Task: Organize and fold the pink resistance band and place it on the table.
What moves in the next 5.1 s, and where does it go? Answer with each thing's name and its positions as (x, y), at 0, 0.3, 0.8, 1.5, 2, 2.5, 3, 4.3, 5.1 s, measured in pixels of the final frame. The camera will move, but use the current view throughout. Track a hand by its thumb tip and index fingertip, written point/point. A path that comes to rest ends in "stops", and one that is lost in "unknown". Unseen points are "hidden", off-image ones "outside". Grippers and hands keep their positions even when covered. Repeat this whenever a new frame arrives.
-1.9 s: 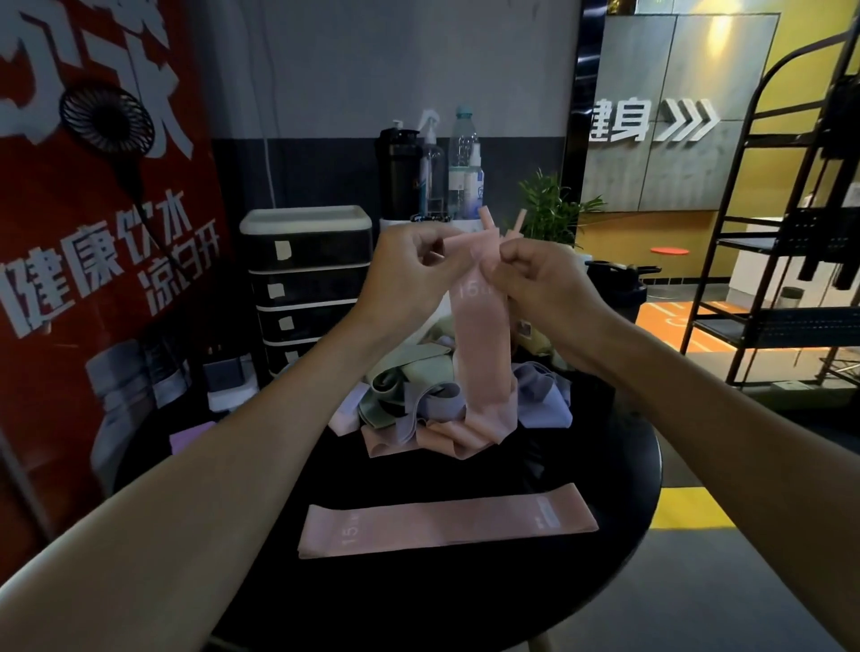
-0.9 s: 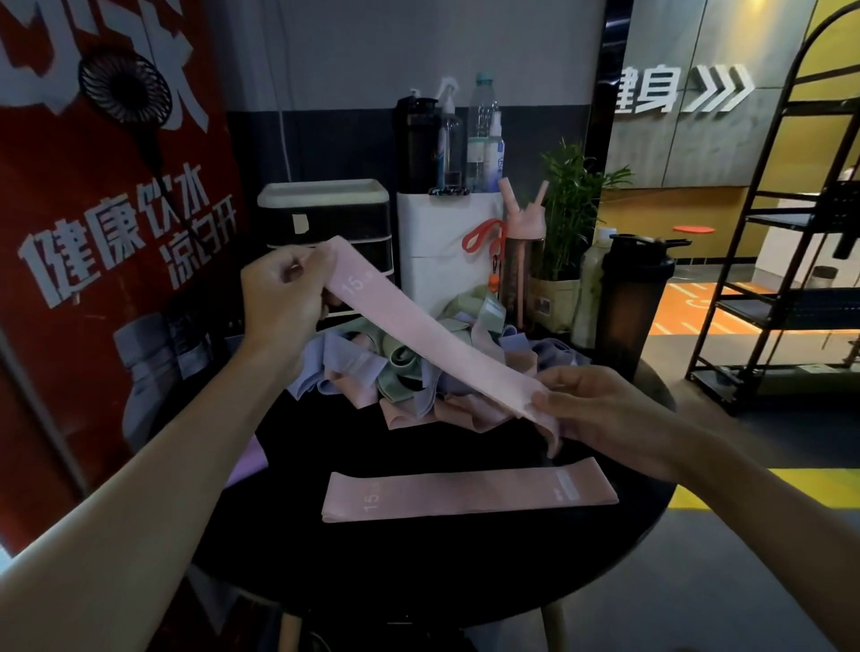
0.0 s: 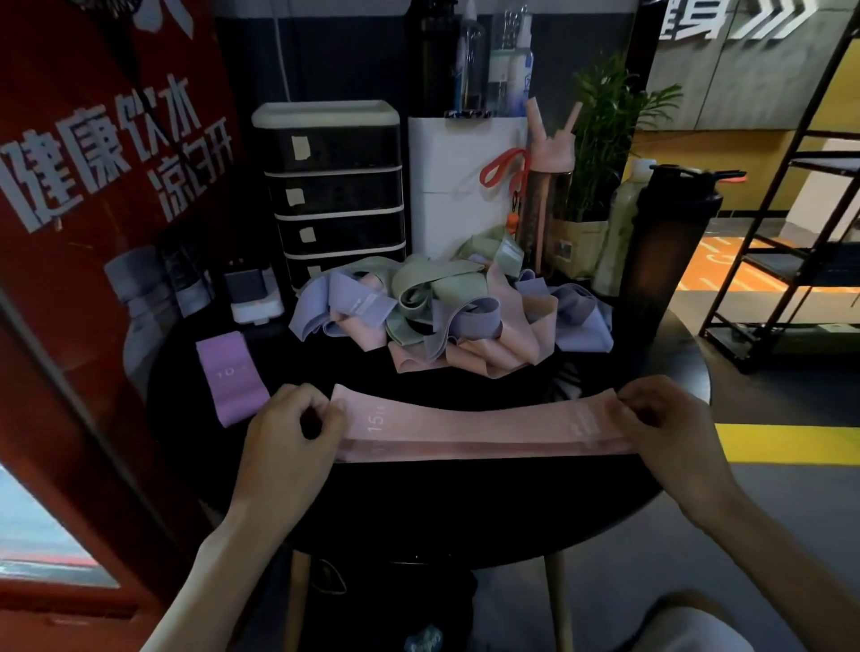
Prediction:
pink resistance band: (476, 423) (475, 434) (477, 436) (475, 439) (495, 437) (484, 438) stops
pink resistance band: (520, 327) (520, 327) (520, 327) (520, 327) (520, 327) (521, 307) (535, 219) (470, 272) (455, 282)
left hand: (336, 405)/(323, 433) (342, 415)/(326, 439) (349, 425)/(330, 438) (372, 460)/(382, 425) (487, 453)/(492, 448) (483, 450)/(489, 446) (492, 269)/(504, 271) (501, 108)/(491, 94) (472, 113)/(470, 125)
right hand: (610, 405)/(616, 402) (606, 410)/(611, 406) (605, 414)/(614, 414) (587, 460)/(578, 437) (553, 396)/(556, 397) (527, 303)/(535, 321) (565, 129)/(561, 126) (515, 129)/(515, 124) (488, 108)/(483, 119)

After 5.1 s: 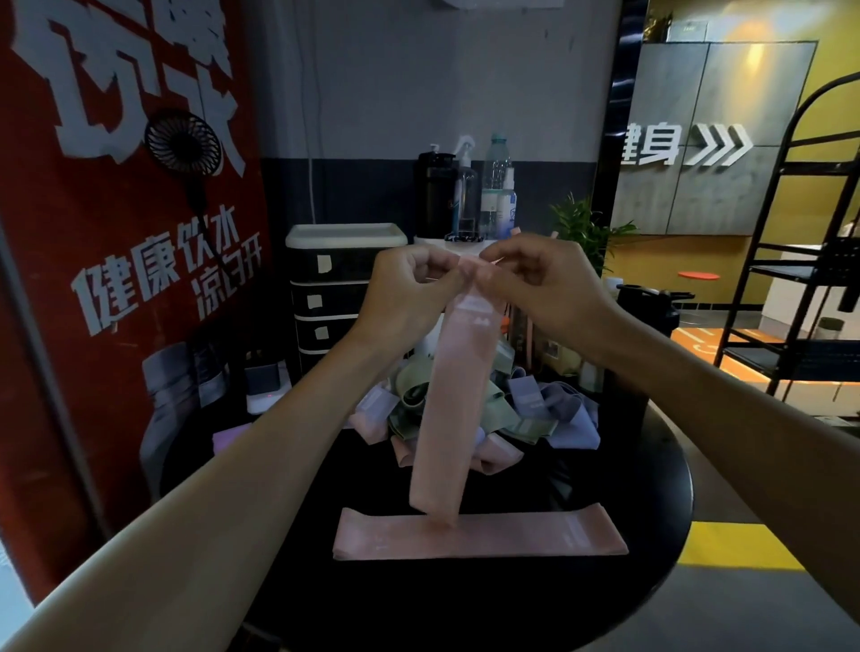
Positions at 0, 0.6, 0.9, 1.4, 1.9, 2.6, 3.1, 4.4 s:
pink resistance band: (454, 393) (466, 379) (473, 399) (476, 487) (478, 533) stops
pink resistance band: (492, 454) (492, 454) (492, 454) (492, 454) (492, 454) (492, 454) (492, 454) (408, 462)
left hand: (468, 265)/(466, 271) (463, 383)/(473, 381) (425, 421)/(435, 410) (363, 479)/(363, 458) (358, 499)/(348, 492) (358, 522)/(359, 505) (360, 556)/(369, 522) (412, 549)/(416, 536)
right hand: (479, 265)/(476, 270) (524, 259)/(516, 279) (578, 314)/(570, 330) (604, 453)/(597, 446) (606, 513)/(594, 504) (597, 518)/(587, 510) (598, 531)/(583, 511) (387, 458)/(404, 442)

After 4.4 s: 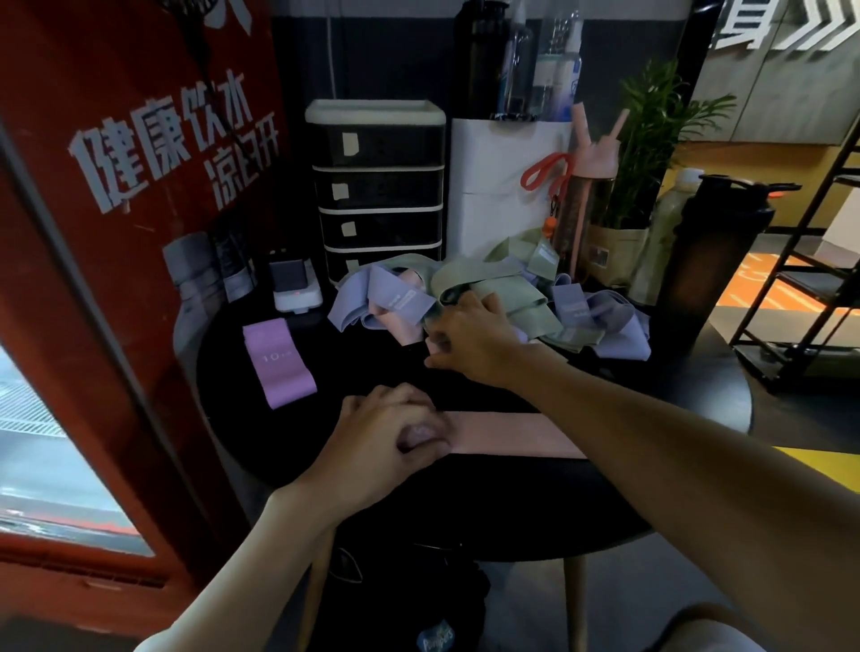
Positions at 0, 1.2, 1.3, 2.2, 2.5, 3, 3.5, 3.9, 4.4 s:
pink resistance band: (464, 350) (459, 211) (464, 211) (467, 186) (457, 197) (440, 211) (425, 219) (419, 227) (423, 210)
left hand: (454, 443)/(456, 432) (480, 104)/(478, 79) (484, 93)/(486, 84) (449, 38)/(440, 63) (450, 16)/(443, 38) (325, 84)/(323, 100) (336, 78)/(333, 92) (334, 68)/(331, 82) (323, 74)/(320, 85)
right hand: (423, 357)/(440, 343) (525, 83)/(502, 98) (531, 79)/(504, 92) (463, 268)/(503, 243) (472, 312)/(482, 303) (519, 284)/(506, 294) (508, 281)/(492, 287) (495, 287)/(475, 277) (471, 323)/(485, 300)

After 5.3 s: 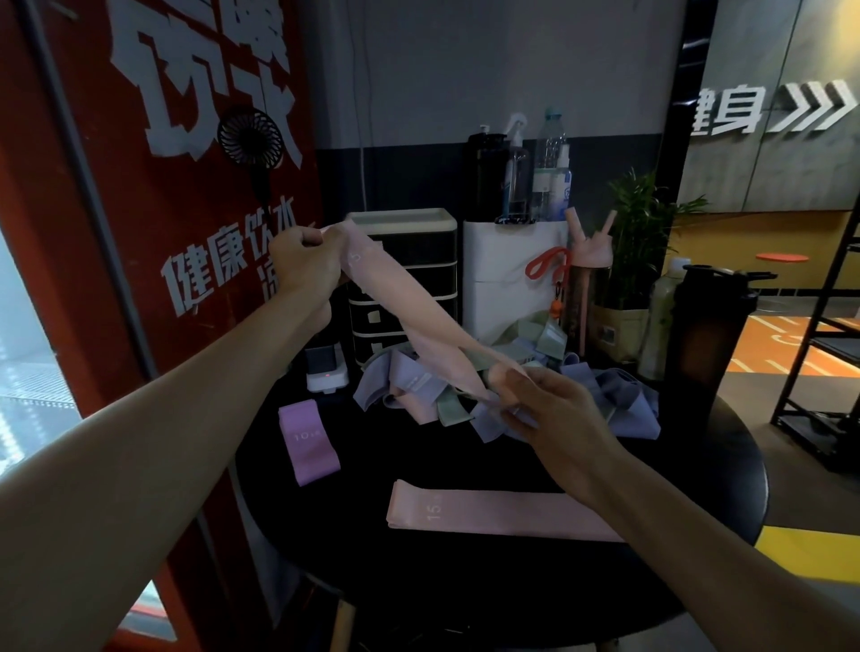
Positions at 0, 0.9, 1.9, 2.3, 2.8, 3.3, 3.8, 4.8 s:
pink resistance band: (425, 320) (414, 341) (444, 346) (454, 375) (478, 377) (511, 426) (523, 494) (532, 512)
left hand: (334, 237)/(333, 241) (337, 257)/(334, 254) (344, 270)/(347, 266) (355, 295)/(364, 293) (372, 312)/(366, 309) (394, 387)/(384, 365) (397, 451)/(407, 442) (417, 495)/(426, 488)
right hand: (506, 373)/(490, 387) (511, 400)/(494, 383) (548, 401)/(533, 408) (566, 395)/(541, 393) (579, 407)/(577, 414) (617, 423)/(625, 399) (645, 465)/(636, 441) (648, 499)/(635, 470)

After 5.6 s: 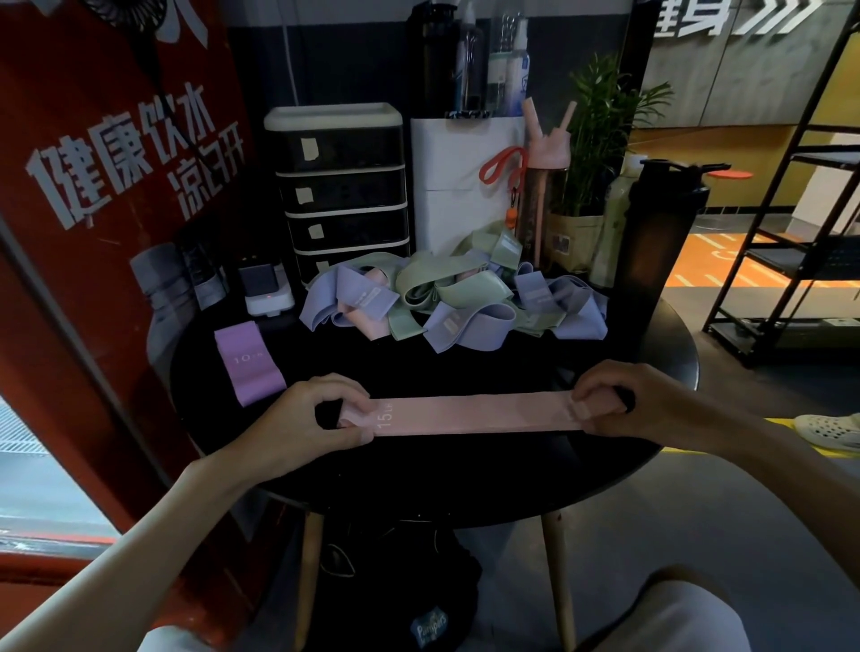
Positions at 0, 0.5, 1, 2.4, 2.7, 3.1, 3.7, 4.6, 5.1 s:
pink resistance band: (370, 323) (370, 323) (361, 323) (384, 248) (398, 227) (399, 226) (402, 231) (417, 267) (388, 275)
left hand: (371, 436)/(376, 413) (377, 440)/(381, 414) (361, 329)/(370, 330) (388, 182)/(381, 171) (394, 161)/(386, 149) (393, 165)/(396, 151) (369, 197)/(394, 195) (393, 153)/(412, 179) (380, 204)/(399, 217)
right hand: (586, 429)/(574, 399) (527, 403)/(524, 401) (417, 374)/(410, 351) (402, 242)/(426, 232) (409, 207)/(429, 194) (449, 198)/(450, 196) (458, 201)/(454, 206) (439, 177)/(468, 177) (455, 145)/(455, 178)

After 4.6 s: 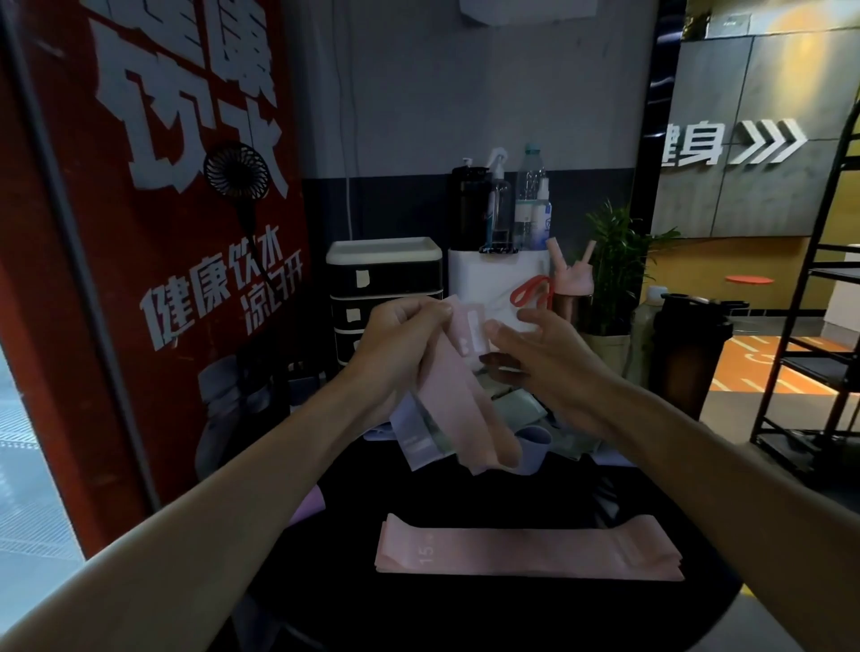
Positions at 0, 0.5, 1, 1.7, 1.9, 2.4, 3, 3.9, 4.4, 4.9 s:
pink resistance band: (460, 397) (434, 405) (484, 395) (481, 418) (497, 427) (514, 482) (517, 538) (515, 548) (528, 550) (524, 550)
left hand: (445, 306)/(459, 326) (431, 345)/(447, 355) (492, 355)/(494, 339) (467, 430)/(481, 424) (444, 454)/(457, 438) (398, 482)/(393, 480) (401, 500)/(395, 499) (404, 531)/(403, 534) (484, 533)/(487, 521) (501, 542)/(497, 535)
right hand: (483, 324)/(506, 317) (498, 301)/(498, 328) (477, 261)/(481, 277) (567, 318)/(573, 310) (604, 345)/(605, 336) (641, 452)/(630, 448) (636, 507)/(632, 510) (637, 531)/(632, 537) (607, 520)/(604, 529) (557, 531)/(557, 537)

